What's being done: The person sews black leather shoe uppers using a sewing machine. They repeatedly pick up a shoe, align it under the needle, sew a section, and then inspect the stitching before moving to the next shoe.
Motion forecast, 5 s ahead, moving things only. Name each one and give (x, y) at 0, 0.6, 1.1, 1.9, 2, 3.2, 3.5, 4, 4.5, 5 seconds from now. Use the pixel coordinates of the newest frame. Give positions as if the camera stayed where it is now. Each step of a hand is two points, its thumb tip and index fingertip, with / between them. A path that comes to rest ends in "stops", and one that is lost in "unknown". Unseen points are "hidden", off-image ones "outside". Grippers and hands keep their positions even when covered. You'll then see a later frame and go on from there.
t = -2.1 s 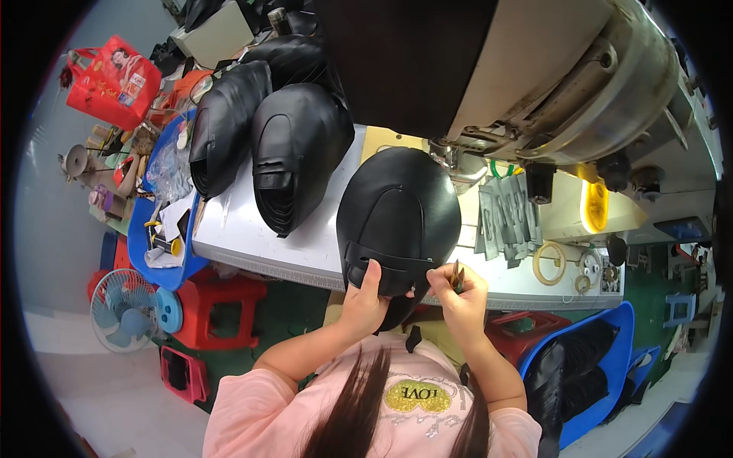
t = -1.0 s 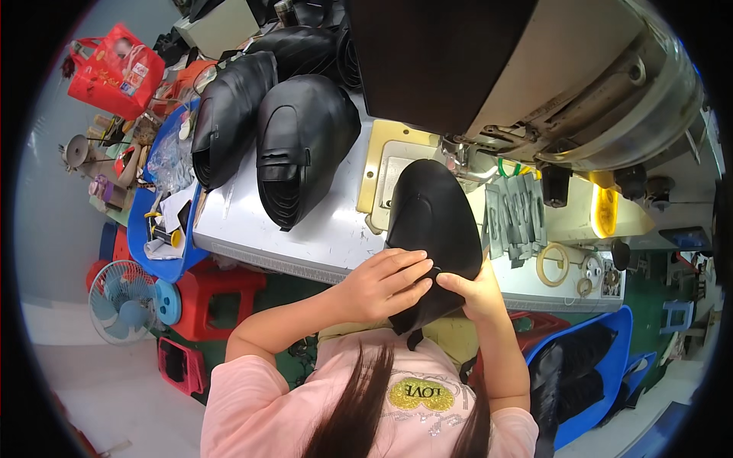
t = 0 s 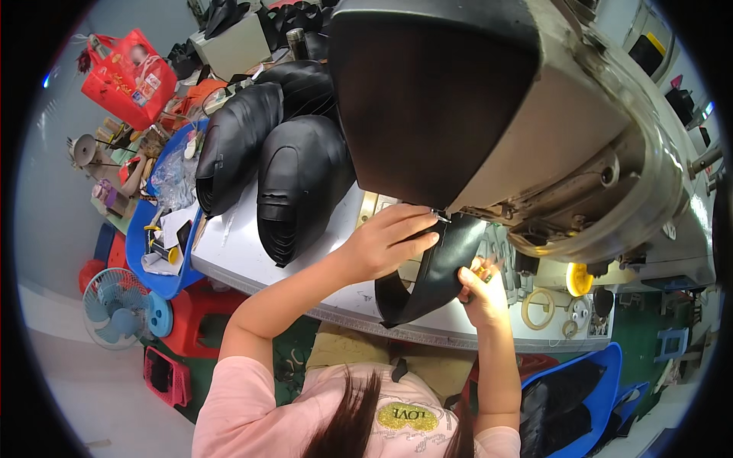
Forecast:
black leather shoe upper: (441, 266) (447, 263) (447, 254) (449, 253) (451, 254) (453, 259) (453, 258) (452, 257) (447, 261) (358, 306)
small thread snips: (484, 273) (495, 260) hidden hidden hidden hidden hidden hidden hidden (414, 278)
left hand: (415, 247)/(432, 238) (418, 235)/(437, 228) (423, 213)/(426, 213) (419, 214)/(426, 213) (419, 214)/(427, 213) (420, 224)/(433, 221) (423, 228)/(434, 226) (421, 226)/(432, 225) (404, 235)/(421, 228) (358, 275)/(363, 264)
right hand: (464, 267)/(470, 267) (475, 255)/(486, 259) (581, 297)/(574, 296) unknown

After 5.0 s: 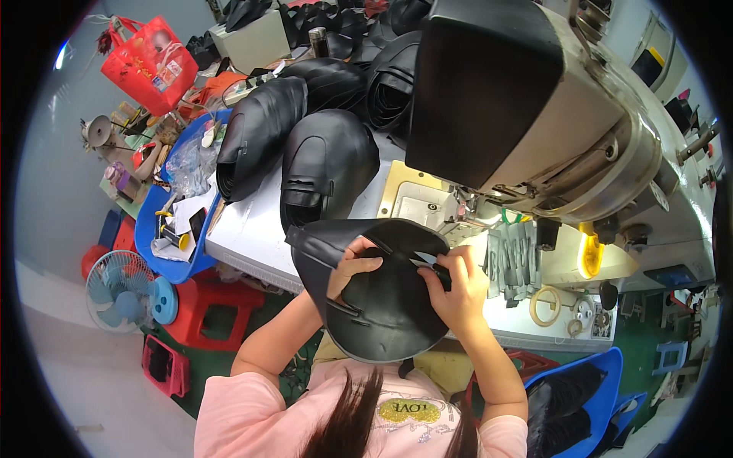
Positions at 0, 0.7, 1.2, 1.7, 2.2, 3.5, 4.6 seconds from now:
black leather shoe upper: (378, 292) (335, 245) (340, 269) (350, 283) (356, 281) (316, 163) (320, 166)
stack of nested black shoe uppers: (328, 164) (328, 164) (328, 164) (328, 164) (328, 164) (328, 164) (296, 172)
small thread snips: (433, 266) (432, 278) (402, 244) (420, 243) (416, 248) (460, 294) (382, 259)
left hand: (379, 262)/(384, 251) (296, 239)/(304, 224) (336, 237)/(343, 222) (352, 248)/(359, 233) (357, 254)/(364, 239) (336, 253)/(319, 227) (353, 230)/(347, 210)
right hand: (424, 271)/(441, 261) (422, 278)/(436, 272) (395, 251)/(415, 240) (411, 244)/(426, 240) (410, 251)/(424, 245) (450, 296)/(458, 292) (373, 214)/(359, 186)

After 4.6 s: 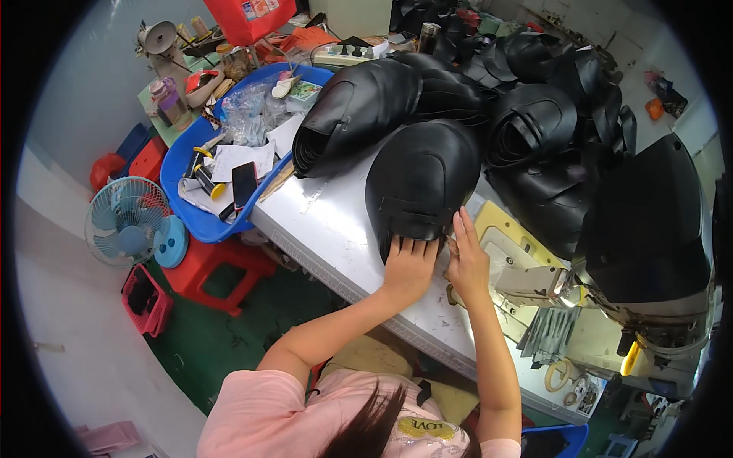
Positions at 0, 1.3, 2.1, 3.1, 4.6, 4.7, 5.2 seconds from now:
stack of nested black shoe uppers: (423, 187) (466, 159) (552, 134) hidden hidden hidden hidden
black leather shoe upper: hidden hidden (354, 108) (336, 107) (481, 305) (476, 301) (484, 296)
small thread snips: (451, 295) (460, 311) (466, 316) (538, 328) (517, 369) (562, 375) (553, 325)
black leather strap: hidden hidden hidden (524, 327) (481, 362) (470, 357) (460, 339)
left hand: (431, 256)/(434, 234) (454, 251)/(455, 222) (523, 165)/(518, 150) (287, 116)/(290, 117) (498, 338)/(495, 339) (500, 339)/(495, 336) (496, 325)/(489, 320)
right hand: (457, 247)/(457, 217) (460, 313)/(459, 302) (463, 313)/(465, 306) (530, 322)/(536, 325) (501, 356)/(498, 359) (537, 354)/(546, 348) (510, 331)/(518, 304)

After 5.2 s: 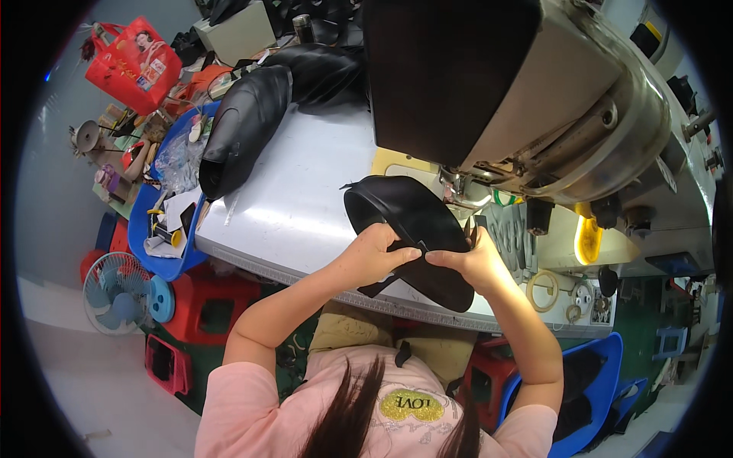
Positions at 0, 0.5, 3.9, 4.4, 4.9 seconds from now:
black leather shoe upper: (412, 235) (418, 238) hidden hidden (437, 250)
black leather strap: (380, 283) (364, 264) hidden hidden (403, 200)
left hand: (413, 257)/(408, 255) (413, 233)/(412, 227) unknown
right hand: (430, 259)/(437, 229) (431, 234)/(435, 212) (604, 298)/(603, 285) (680, 289)/(682, 282) unknown

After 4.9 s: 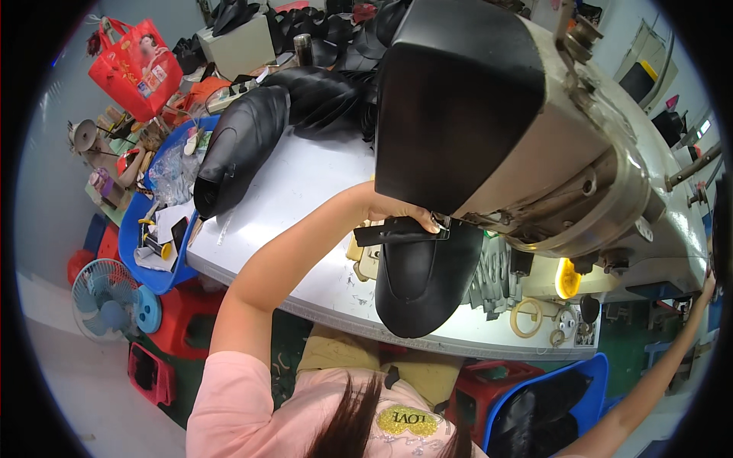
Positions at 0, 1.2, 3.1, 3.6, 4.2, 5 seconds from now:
black leather shoe upper: (424, 278) (382, 288) (388, 275) (410, 288) (411, 283) (437, 274)
small thread snips: hidden (405, 326) (438, 312) (446, 298) (456, 281) hidden
black leather strap: (393, 232) hidden (372, 315) (389, 315) hidden hidden
left hand: (434, 229)/(443, 212) (371, 323)/(371, 311) (348, 297)/(377, 291) (376, 352)/(380, 345) (393, 312)/(401, 304) (421, 243)/(435, 236)
right hand: (709, 273)/(708, 270) (405, 328)/(412, 320) (410, 322)/(418, 295) (415, 323)/(417, 295) (421, 305)/(419, 279) (472, 249)/(480, 261)

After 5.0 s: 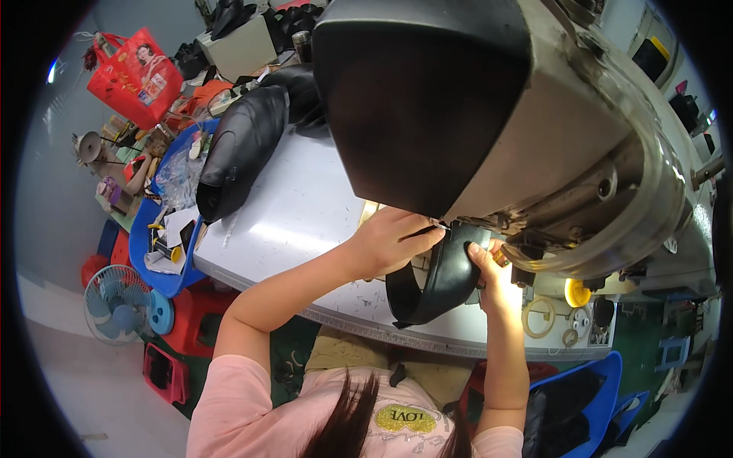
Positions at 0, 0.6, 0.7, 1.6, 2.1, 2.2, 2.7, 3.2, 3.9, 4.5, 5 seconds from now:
black leather shoe upper: (441, 275) (449, 263) (447, 262) (451, 261) (453, 262) (457, 262) (451, 265) (451, 266) (451, 263) (347, 304) (298, 268)
small thread snips: hidden hidden hidden hidden hidden hidden hidden hidden hidden (410, 284) (439, 285)
left hand: (422, 243)/(437, 236) (427, 226)/(431, 225) (427, 222)/(429, 222) (427, 221)/(430, 217) (428, 221)/(434, 217) (428, 221)/(436, 218) (432, 234)/(436, 230) (432, 234)/(436, 230) (424, 224)/(432, 224) (348, 277)/(356, 268) (311, 234)/(316, 222)
right hand: (479, 247)/(489, 260) (493, 256)/(495, 256) (521, 274)/(520, 271) unknown

